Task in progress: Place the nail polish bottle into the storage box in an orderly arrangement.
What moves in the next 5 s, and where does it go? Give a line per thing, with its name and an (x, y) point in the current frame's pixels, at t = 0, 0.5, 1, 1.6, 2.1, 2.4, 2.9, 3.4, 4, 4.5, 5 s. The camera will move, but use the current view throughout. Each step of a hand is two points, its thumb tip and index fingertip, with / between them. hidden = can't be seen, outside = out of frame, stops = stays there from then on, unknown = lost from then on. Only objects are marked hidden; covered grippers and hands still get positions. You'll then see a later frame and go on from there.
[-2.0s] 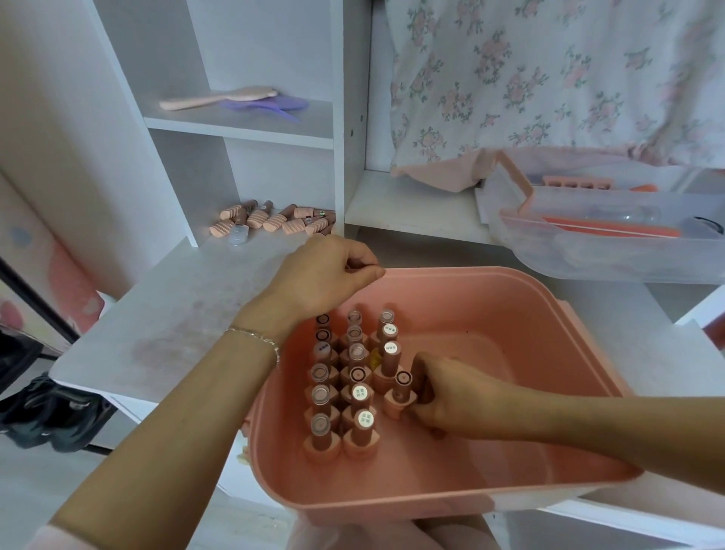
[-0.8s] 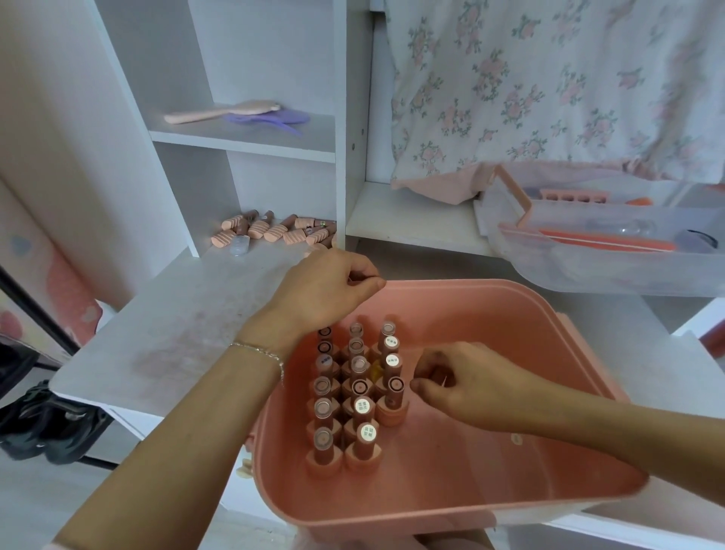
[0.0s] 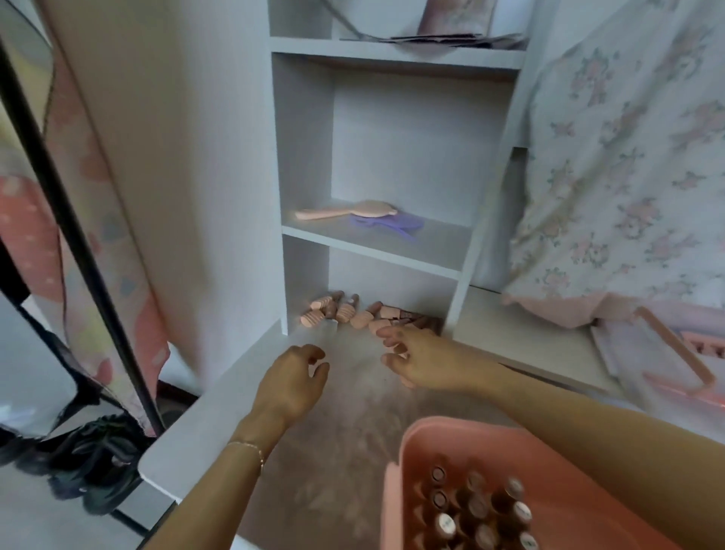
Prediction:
ribbed pink nail polish bottle: (379, 325) (379, 325) (367, 330) (366, 329) (528, 381) outside outside outside outside outside outside
grey nail polish bottle with pink cap: (328, 330) (324, 330) (319, 329) (298, 332) (405, 352) (454, 435) (462, 462) (464, 465) (467, 468) (467, 469) (508, 517)
left hand: (325, 360)/(323, 349) (323, 325)/(309, 315) (320, 338)/(313, 320) (312, 338)/(309, 325) (432, 358)/(437, 343) (475, 441)/(480, 430) (480, 471)/(478, 452) (482, 477)/(480, 456) (483, 478)/(484, 465) (484, 481)/(486, 465) outside/(536, 491)
right hand: (378, 353)/(372, 329) (380, 337)/(398, 326) (353, 367)/(360, 362) (349, 329)/(348, 325) (490, 378)/(481, 367) outside outside outside outside outside (547, 522)/(536, 461)

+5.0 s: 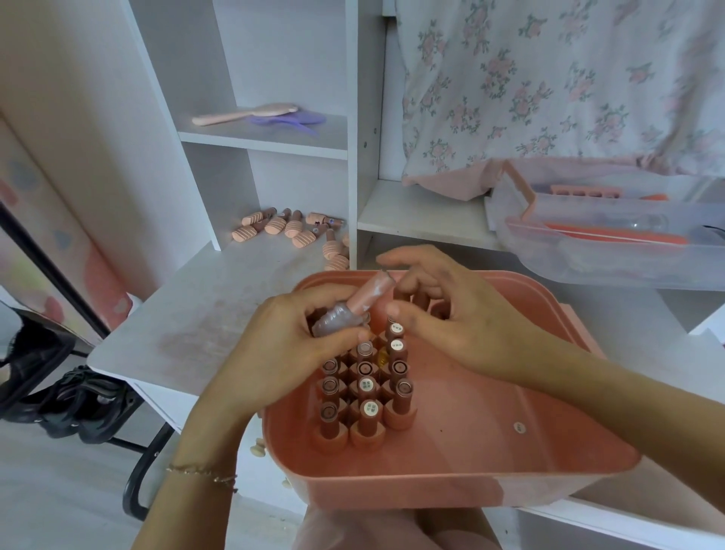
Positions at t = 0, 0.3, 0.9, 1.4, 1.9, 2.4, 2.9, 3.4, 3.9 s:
grey nail polish bottle with pink cap: (351, 307) (367, 307) (419, 427) (411, 421) (404, 423) stops
left hand: (374, 332)/(381, 293) (370, 333)/(372, 283) (297, 298)/(299, 271) (296, 297)/(307, 284) (296, 297)/(306, 282) (295, 296)/(306, 282) (302, 295)/(309, 284) (229, 252)/(234, 244) (250, 234)/(247, 211)
right hand: (382, 306)/(371, 265) (389, 293)/(391, 284) (409, 435)/(401, 423) (405, 423)/(394, 411) (399, 420)/(392, 406) (395, 424)/(389, 408) (390, 341)/(377, 339) (288, 231)/(277, 210) (298, 229)/(307, 224)

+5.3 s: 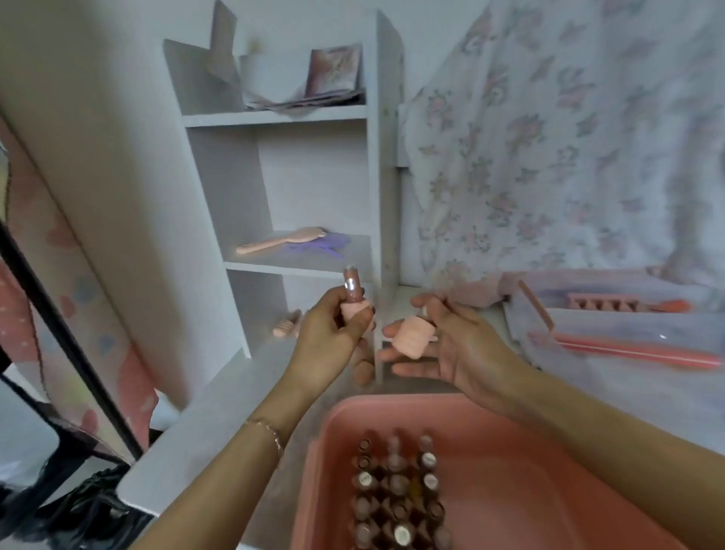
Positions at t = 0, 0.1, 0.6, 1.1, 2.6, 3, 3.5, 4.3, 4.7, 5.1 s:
ribbed pink nail polish bottle: (416, 333) (457, 357) (472, 459) (473, 468) (466, 461) stops
ribbed pink nail polish bottle: (355, 297) (398, 309) (437, 347) (443, 354) (444, 352) (468, 368) (495, 415) (476, 497) (464, 486) (462, 484)
left hand: (368, 308)/(368, 293) (412, 320)/(412, 308) (448, 351)/(445, 347) (453, 360)/(447, 353) (455, 363)/(454, 353) (468, 385)/(483, 349) (455, 401)/(455, 395) (454, 397)/(456, 402) stops
right hand: (422, 296)/(407, 305) (446, 325)/(429, 328) (460, 463)/(482, 470) (466, 466)/(471, 462) (462, 391)/(467, 397) (477, 364)/(482, 352) (496, 377)/(500, 376) (473, 480)/(459, 469) (463, 467)/(449, 456) (458, 464)/(446, 457)

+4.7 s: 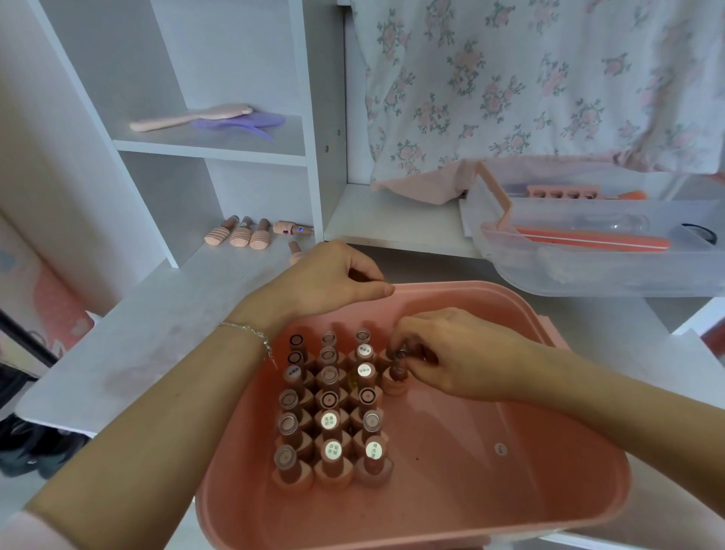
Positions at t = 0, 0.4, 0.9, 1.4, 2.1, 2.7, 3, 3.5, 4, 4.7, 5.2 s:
ribbed pink nail polish bottle: hidden hidden hidden hidden hidden hidden hidden (264, 243) (246, 209) (405, 282) (427, 394)
ribbed pink nail polish bottle: (241, 234) (241, 234) (241, 234) (241, 234) (241, 234) (241, 234) (241, 234) (242, 235) (198, 252) (323, 187) (369, 231)
left hand: (394, 288)/(395, 292) (393, 288)/(394, 293) (392, 287)/(394, 291) (393, 288)/(394, 294) (357, 237)/(359, 258) (205, 255)/(206, 248) (225, 254)/(217, 221) (237, 235)/(236, 230) (189, 267)/(192, 247) (343, 179)/(345, 188) (384, 232)/(387, 226)
right hand: (397, 356)/(384, 347) (392, 354)/(381, 348) (408, 328)/(378, 315) (402, 332)/(376, 324) (387, 279)/(364, 265) (235, 231)/(244, 209) (285, 263)/(286, 250) (247, 237)/(251, 246) (222, 203)/(240, 226) (378, 249)/(397, 270) (419, 401)/(432, 391)

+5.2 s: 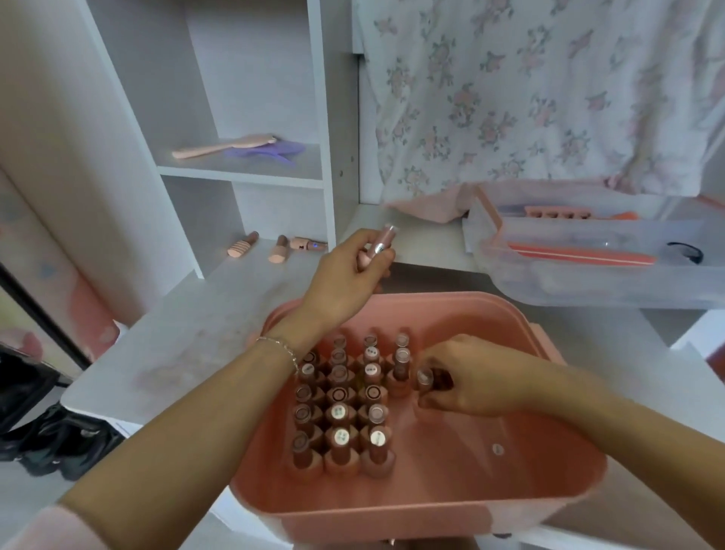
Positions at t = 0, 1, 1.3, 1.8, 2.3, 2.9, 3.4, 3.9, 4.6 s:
ribbed pink nail polish bottle: (427, 394) (407, 398) (403, 391) stops
ribbed pink nail polish bottle: (376, 246) (368, 243) (368, 243) (369, 243) (405, 283) (442, 328) (417, 423) (415, 420) (406, 409)
left hand: (389, 247)/(392, 242) (381, 245)/(385, 236) (381, 246)/(385, 238) (382, 246)/(386, 237) (426, 301)/(418, 279) (387, 239)/(392, 242) (385, 297)/(395, 292) stops
right hand: (419, 400)/(431, 391) (408, 382)/(393, 373) (404, 374)/(394, 370) (400, 371)/(388, 360) (437, 285)/(440, 249) (457, 283)/(454, 277) (414, 413)/(409, 403) (413, 411)/(406, 399) (405, 405)/(396, 392)

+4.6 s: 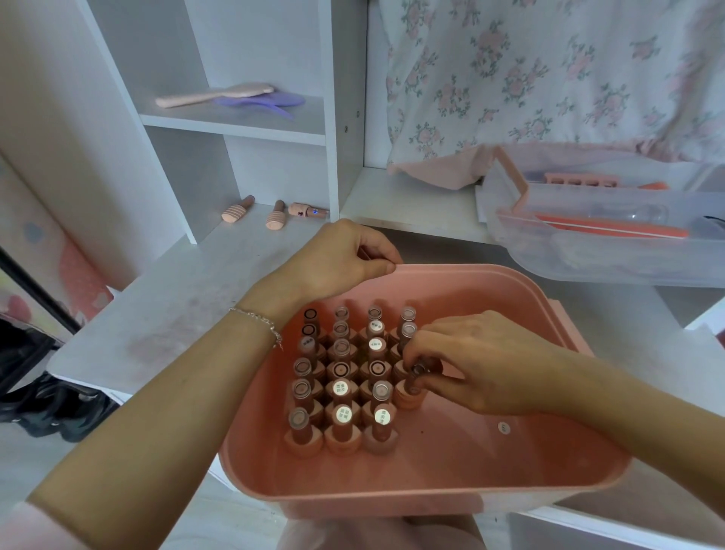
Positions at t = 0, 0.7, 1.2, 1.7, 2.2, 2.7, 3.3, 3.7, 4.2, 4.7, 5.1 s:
ribbed pink nail polish bottle: (403, 364) (410, 352) (410, 349) (409, 352) (409, 352) (409, 352) (409, 352) (409, 352) hidden hidden hidden
ribbed pink nail polish bottle: (237, 210) (237, 210) (237, 210) (237, 210) (237, 210) (237, 210) (237, 210) (237, 210) (237, 210) (237, 196) (234, 226)
left hand: (392, 265)/(403, 261) (391, 265)/(402, 260) (390, 265)/(403, 261) (392, 265)/(404, 262) (392, 266)/(403, 261) (391, 265)/(404, 261) (394, 265)/(403, 261) (340, 186)/(349, 193) (217, 239)/(227, 237) (250, 213)/(236, 185) (231, 228)/(228, 219)
right hand: (412, 382)/(403, 367) (416, 344)/(395, 339) (413, 344)/(395, 343) (414, 338)/(403, 333) (411, 376)/(401, 364) (413, 376)/(403, 367) (420, 326)/(404, 316) (398, 233)/(375, 229) (258, 246)/(259, 221) (274, 272)/(278, 241) (274, 272)/(273, 248)

